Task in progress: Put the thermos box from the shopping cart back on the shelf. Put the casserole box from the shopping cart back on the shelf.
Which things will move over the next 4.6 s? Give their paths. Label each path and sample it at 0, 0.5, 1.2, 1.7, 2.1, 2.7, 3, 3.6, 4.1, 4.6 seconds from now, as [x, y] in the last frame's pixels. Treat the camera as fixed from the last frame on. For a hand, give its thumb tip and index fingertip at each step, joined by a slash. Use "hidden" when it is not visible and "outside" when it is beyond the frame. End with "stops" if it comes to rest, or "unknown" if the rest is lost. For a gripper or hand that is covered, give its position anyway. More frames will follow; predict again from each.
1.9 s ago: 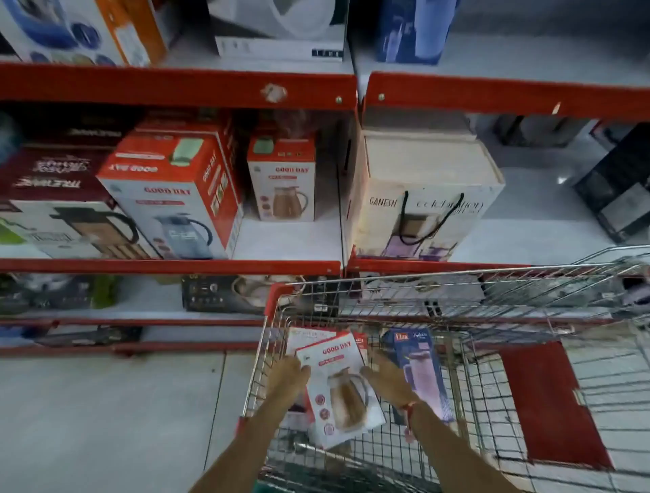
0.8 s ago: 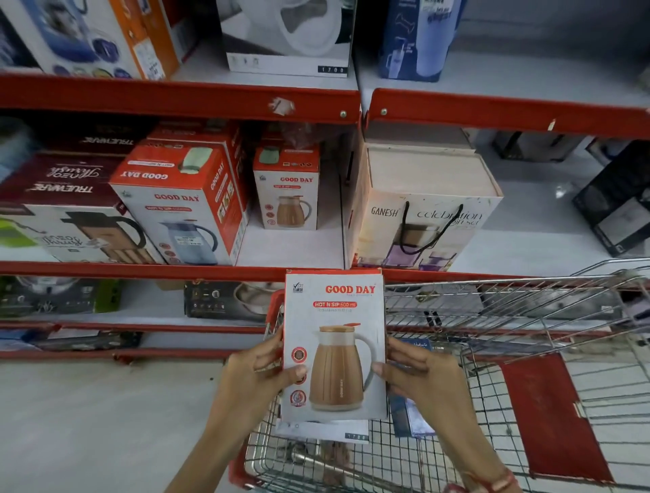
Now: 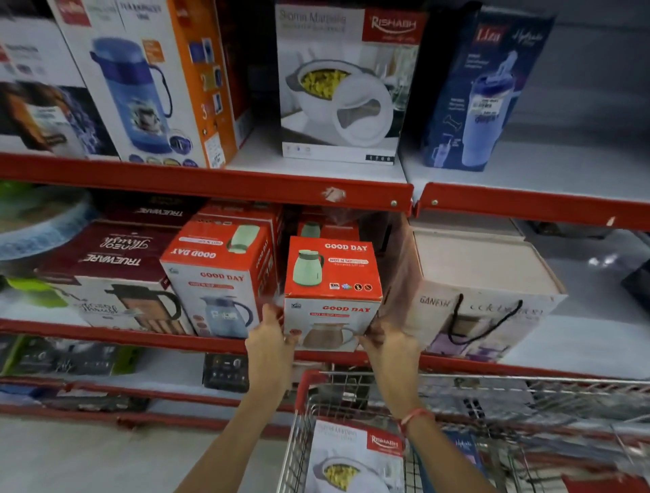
white Rishabh casserole box: [355, 462] [355, 462] [355, 462] [355, 462] [364, 472] outside outside outside outside [362, 24]
left hand: [300, 334]/[281, 316] [298, 326]/[286, 311] [300, 334]/[285, 315] [318, 408]/[317, 393] outside/[312, 466] outside/[315, 486] outside [308, 434]/[282, 399] [293, 152]/[256, 103] [287, 124]/[256, 89]
right hand: [353, 338]/[368, 332] [347, 330]/[358, 323] [351, 336]/[358, 328] [378, 423]/[378, 424] outside outside outside [463, 420]/[489, 389] [461, 148]/[502, 106] [406, 125]/[432, 100]

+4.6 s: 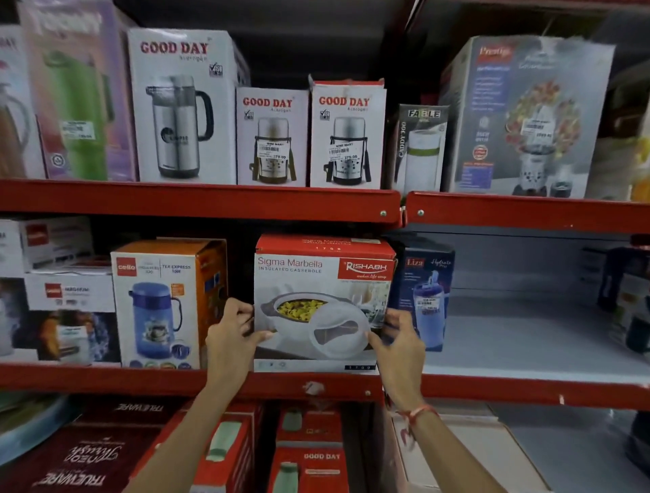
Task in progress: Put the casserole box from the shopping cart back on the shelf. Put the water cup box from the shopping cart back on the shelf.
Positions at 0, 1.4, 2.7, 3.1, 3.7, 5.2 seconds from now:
blue Liza box with pink cup picture: outside outside outside outside [465, 480] [452, 313]
left hand: [272, 337]/[250, 314] outside outside outside outside/[403, 483] [299, 311]/[258, 295]
right hand: [365, 334]/[381, 316] outside outside outside outside/[523, 481] [371, 357]/[389, 313]

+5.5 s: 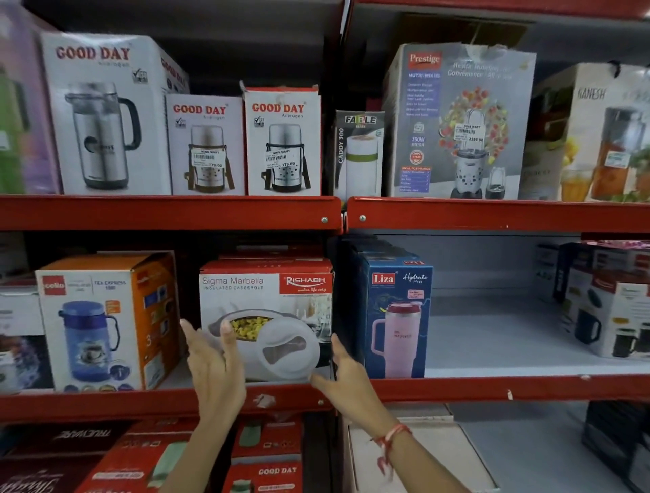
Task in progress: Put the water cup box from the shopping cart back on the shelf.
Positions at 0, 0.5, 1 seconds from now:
left hand: [229, 328]/[184, 317] [274, 334]/[266, 313] [362, 325]/[346, 312]
right hand: [307, 373]/[333, 328] [377, 338]/[388, 313] [393, 357]/[414, 324]

